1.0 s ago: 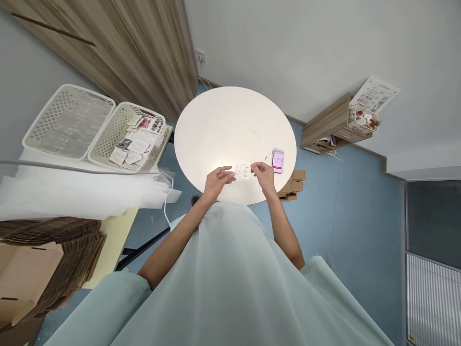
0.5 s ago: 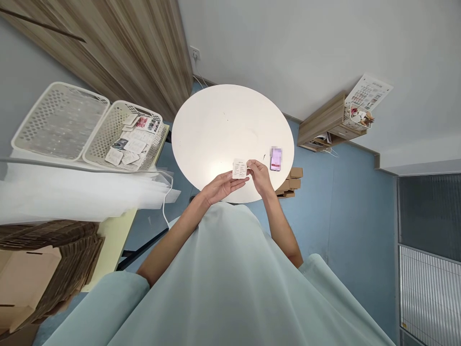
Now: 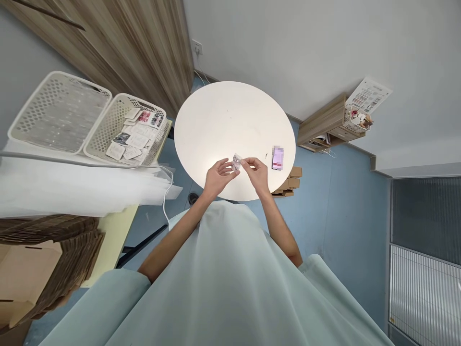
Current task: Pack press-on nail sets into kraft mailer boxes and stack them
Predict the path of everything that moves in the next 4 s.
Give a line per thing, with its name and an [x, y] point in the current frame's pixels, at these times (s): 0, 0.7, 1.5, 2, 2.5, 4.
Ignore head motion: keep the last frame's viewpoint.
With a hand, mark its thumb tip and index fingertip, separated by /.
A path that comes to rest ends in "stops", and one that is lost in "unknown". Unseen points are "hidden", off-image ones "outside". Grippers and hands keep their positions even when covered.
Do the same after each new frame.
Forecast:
press-on nail card: [237, 162] [233, 166] [228, 166] [229, 167] [230, 165] [192, 171]
left hand: [241, 171]/[231, 159] [226, 167]/[223, 161] [231, 172]/[227, 162] [232, 173]/[228, 163] [227, 167]/[224, 164] [185, 173]/[190, 174]
right hand: [242, 159]/[243, 162] [241, 159]/[241, 164] [237, 159]/[237, 164] [237, 160]/[237, 165] [237, 158]/[237, 164] [194, 165]/[199, 168]

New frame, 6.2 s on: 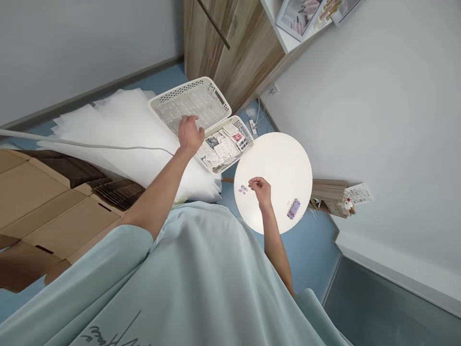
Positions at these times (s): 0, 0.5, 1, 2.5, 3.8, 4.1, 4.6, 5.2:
press-on nail card: [243, 189] [243, 189] [242, 189] [256, 194] stops
clear plastic hinged case: hidden hidden hidden [292, 223] [279, 211] [278, 213] [276, 215] [273, 216]
left hand: [206, 127]/[201, 117] [193, 112]/[182, 99] [198, 116]/[180, 94] [294, 219]/[290, 214] [287, 219]/[280, 205] [285, 220]/[279, 207] [283, 221]/[276, 208] [281, 222]/[274, 210]
right hand: [250, 182]/[251, 182] [246, 184]/[247, 185] [246, 185]/[247, 186] [296, 234]/[294, 218] [279, 218]/[276, 208] [278, 219]/[274, 210] [278, 222]/[272, 211] [273, 223]/[271, 209]

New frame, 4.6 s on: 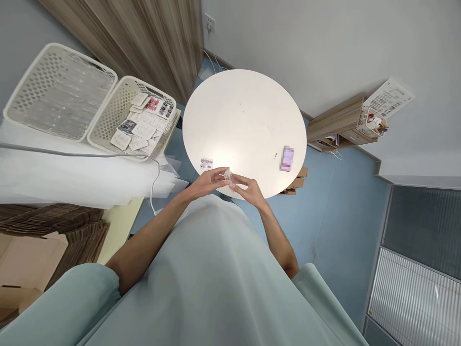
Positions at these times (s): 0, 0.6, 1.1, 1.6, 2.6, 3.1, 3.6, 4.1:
press-on nail card: [207, 163] [207, 163] [207, 163] [207, 163] [208, 163] [207, 165] [229, 165] [243, 167]
clear plastic hinged case: [229, 177] [228, 179] [224, 188] [232, 175] [185, 172] [166, 172] [203, 168] [231, 171]
left hand: [232, 181]/[233, 169] [231, 184]/[232, 172] [225, 189]/[229, 177] [222, 181]/[227, 170] [181, 173]/[181, 167] [160, 173]/[161, 167] [197, 169]/[197, 162] [228, 172]/[226, 163]
right hand: [228, 185]/[229, 174] [227, 188]/[228, 173] [229, 192]/[223, 177] [238, 170]/[234, 173] [212, 166]/[214, 162] [210, 171]/[212, 162] [232, 167]/[235, 165] [245, 169]/[249, 167]

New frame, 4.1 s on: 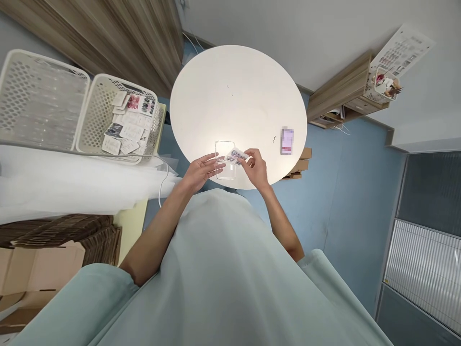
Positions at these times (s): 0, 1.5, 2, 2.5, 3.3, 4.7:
press-on nail card: [236, 156] [225, 178] [219, 175] [219, 166] [222, 164] [205, 160]
clear plastic hinged case: [225, 161] [226, 171] [220, 171] [219, 165] [222, 164] [205, 160]
left hand: [221, 163]/[220, 154] [219, 170]/[220, 162] [212, 162]/[215, 160] [210, 158]/[213, 151] [216, 171]/[214, 164] [200, 166]/[199, 163]
right hand: [239, 158]/[244, 155] [231, 146]/[229, 151] [227, 156]/[224, 154] [225, 173]/[231, 158] [227, 169]/[230, 172] [211, 165]/[212, 168]

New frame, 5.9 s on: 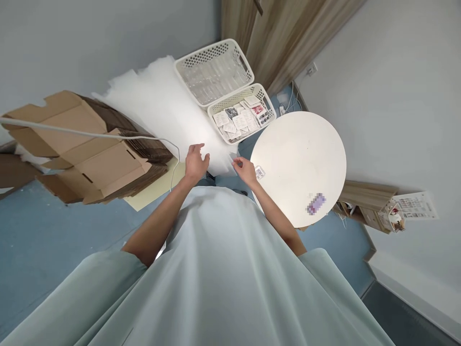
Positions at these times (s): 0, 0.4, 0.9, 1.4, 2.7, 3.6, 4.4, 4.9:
white foam wrap sheet: hidden [175, 115] [175, 115] [178, 115] [180, 111] [290, 158] [335, 198] [342, 203]
left hand: [208, 154]/[206, 144] [205, 148]/[203, 136] [201, 147]/[205, 143] [201, 147]/[205, 143] [199, 135]/[185, 129] [283, 171]/[290, 152] [323, 201]/[322, 189] [327, 205]/[322, 197]
right hand: [233, 163]/[231, 161] [217, 160]/[216, 158] [216, 156]/[215, 155] [214, 153]/[213, 152] [215, 145]/[217, 145] [281, 186]/[279, 181] [330, 205]/[322, 202] [329, 207]/[323, 202]

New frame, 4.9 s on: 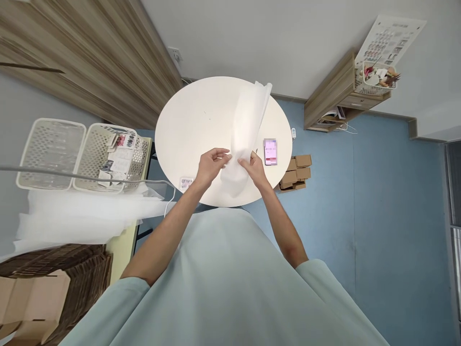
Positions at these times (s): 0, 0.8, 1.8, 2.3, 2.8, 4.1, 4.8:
press-on nail card: [187, 184] [187, 184] [187, 184] [187, 184] [187, 184] [193, 185] [226, 181]
clear plastic hinged case: [187, 184] [187, 184] [187, 184] [187, 184] [187, 184] [193, 185] [226, 181]
white foam wrap sheet: [245, 139] [235, 145] [225, 149] [230, 155] [232, 157] stops
left hand: [234, 156]/[229, 153] [226, 153]/[225, 148] [206, 142]/[197, 138] [213, 179]/[209, 173] unknown
right hand: [237, 156]/[239, 154] [231, 149]/[236, 151] [239, 137]/[244, 140] [241, 133]/[246, 136] [242, 173]/[248, 173] [250, 180]/[254, 180] [250, 190]/[250, 191]

